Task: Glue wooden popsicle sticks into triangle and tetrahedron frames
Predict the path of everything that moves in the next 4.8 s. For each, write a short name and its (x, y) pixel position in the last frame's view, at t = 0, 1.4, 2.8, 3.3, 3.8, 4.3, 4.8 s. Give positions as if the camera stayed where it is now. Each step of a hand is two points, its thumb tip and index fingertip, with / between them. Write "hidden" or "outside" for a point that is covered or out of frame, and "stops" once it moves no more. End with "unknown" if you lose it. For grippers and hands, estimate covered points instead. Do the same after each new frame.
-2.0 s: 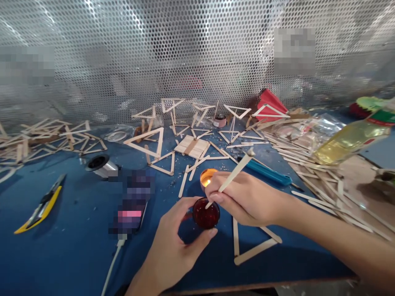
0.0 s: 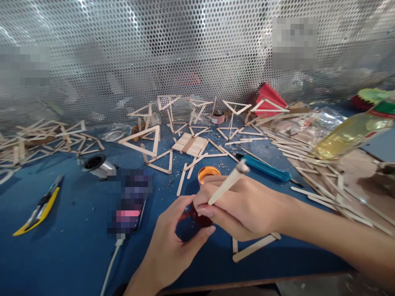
red glass candle: (200, 214) (196, 203) stops
long wooden stick with charred tip: (225, 187) (251, 155) (241, 159) (253, 156) (238, 170) (240, 172) (242, 174)
left hand: (206, 224)/(203, 210) (201, 217)/(187, 190) (200, 218)/(195, 203) stops
right hand: (202, 210)/(204, 218) (240, 158)/(234, 165) (233, 161)/(227, 169) (247, 153)/(237, 168) (228, 174)/(221, 186) (226, 179)/(219, 190) (225, 183)/(220, 195)

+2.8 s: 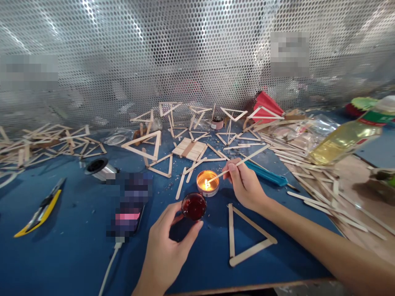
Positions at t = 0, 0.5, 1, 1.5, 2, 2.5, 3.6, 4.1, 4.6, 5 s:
long wooden stick with charred tip: (238, 164) (248, 161) (234, 174) (236, 176) (238, 177) (238, 180) (241, 180) (242, 183) (245, 188) (245, 189)
left hand: (198, 221)/(194, 207) (198, 222)/(192, 206) (198, 223)/(192, 206) (197, 222)/(192, 205) (197, 222)/(192, 206) (198, 222)/(192, 205) (146, 175)/(186, 168) (160, 165)/(198, 166) (162, 166)/(199, 167) (162, 169)/(201, 170)
right hand: (231, 166)/(225, 173) (242, 158)/(233, 172) (224, 178)/(218, 189) (223, 182)/(217, 193) (222, 186)/(217, 198) (220, 190)/(215, 197) (220, 191)/(214, 199) (219, 194)/(215, 202) (218, 202)/(215, 207) (219, 202)/(215, 207)

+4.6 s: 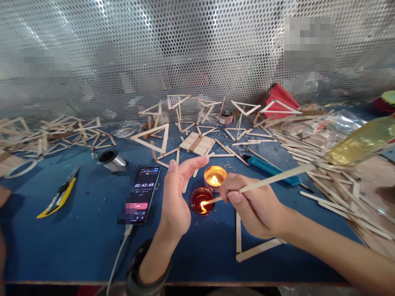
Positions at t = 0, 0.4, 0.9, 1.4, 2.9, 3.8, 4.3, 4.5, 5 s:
red glass candle: (202, 201) (202, 201) (202, 201) (202, 201) (191, 173) (216, 137) (218, 139) (220, 142) (220, 142)
long wooden stick with charred tip: (258, 184) (258, 185) (291, 178) (356, 205) (295, 198) (304, 196) (300, 198) (299, 198) (304, 205)
left hand: (171, 158)/(208, 161) (171, 161)/(210, 164) (150, 170)/(193, 161) (136, 199)/(159, 178) (207, 188)/(199, 171) (227, 144)/(220, 140) (232, 150)/(225, 141) (225, 151)/(215, 138) (227, 196)/(185, 167)
right hand: (229, 197)/(224, 202) (229, 197)/(225, 202) (264, 184)/(249, 190) outside/(375, 212) (283, 193)/(266, 182) (292, 192)/(280, 183) (288, 194)/(277, 188) (287, 195)/(275, 188) (293, 201)/(279, 193)

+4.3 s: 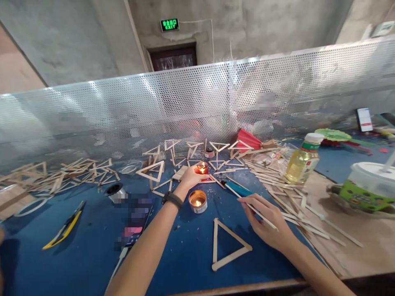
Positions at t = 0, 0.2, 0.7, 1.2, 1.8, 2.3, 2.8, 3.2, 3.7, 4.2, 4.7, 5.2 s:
metal tin candle: (198, 201) (198, 201) (199, 204) (197, 203) (114, 236) (98, 224) (93, 219) (83, 216) stops
long wooden stick with charred tip: (252, 208) (251, 208) (253, 212) (254, 211) (249, 212) (250, 210) (250, 211) (249, 211) (241, 180) (235, 179) (245, 181) (245, 192)
left hand: (212, 178)/(207, 171) (205, 178)/(198, 170) (208, 215)/(176, 193) (206, 209)/(177, 189) (140, 227)/(96, 221) (120, 218)/(79, 220) (115, 213)/(75, 217) (112, 217)/(77, 217) (211, 195)/(213, 196) (217, 190)/(216, 186) (178, 205)/(179, 219) (212, 246)/(214, 250)
right hand: (245, 206)/(238, 202) (244, 207)/(236, 202) (246, 210)/(238, 206) (248, 211)/(239, 207) (246, 215)/(238, 210) (247, 213)/(239, 210) (247, 213)/(239, 209) (246, 213)/(238, 210) (234, 178)/(230, 180) (234, 178)/(232, 179) (240, 184)/(236, 184) (242, 192)/(237, 194)

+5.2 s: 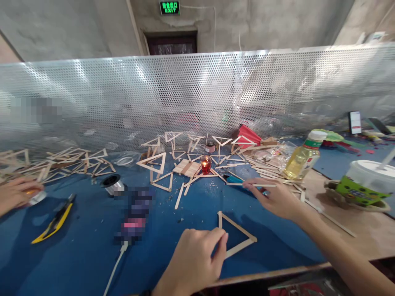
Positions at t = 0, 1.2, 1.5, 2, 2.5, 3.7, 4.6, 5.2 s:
popsicle stick triangle frame: (233, 236) (233, 236) (233, 236) (233, 236) (233, 236) (234, 237) (230, 239) (201, 199)
left hand: (218, 237)/(220, 241) (196, 229)/(198, 240) (195, 231)/(199, 238) (195, 227)/(199, 233) (210, 177)/(200, 168) (222, 208)/(216, 207) (219, 218)/(215, 221) (211, 187)/(215, 189)
right hand: (249, 185)/(242, 187) (182, 177)/(181, 174) (176, 163)/(171, 159) (229, 157)/(214, 153) (235, 179)/(231, 177) (236, 183)/(234, 179) (239, 183)/(236, 176) (249, 174)/(252, 177)

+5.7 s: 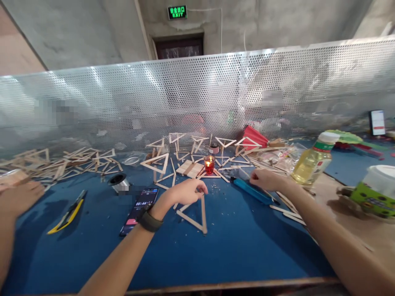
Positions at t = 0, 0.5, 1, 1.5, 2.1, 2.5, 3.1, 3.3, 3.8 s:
popsicle stick triangle frame: (195, 212) (212, 204) stops
long thin wooden stick: (259, 184) (252, 189) (244, 196) (234, 193) (219, 176) (222, 173) (229, 181) hidden hidden
left hand: (203, 195)/(207, 195) (210, 187)/(211, 184) (208, 181)/(212, 173) (218, 192)/(220, 201) (205, 174)/(205, 175) (202, 175)/(201, 175) (206, 184)/(208, 188) (205, 184)/(207, 189) (208, 191)/(206, 196)
right hand: (251, 181)/(255, 183) (239, 182)/(234, 178) (228, 188)/(226, 188) (244, 195)/(236, 191) (228, 177)/(224, 179) (235, 173)/(233, 173) (235, 183)/(239, 190) (258, 158)/(260, 166) (229, 179)/(227, 176)

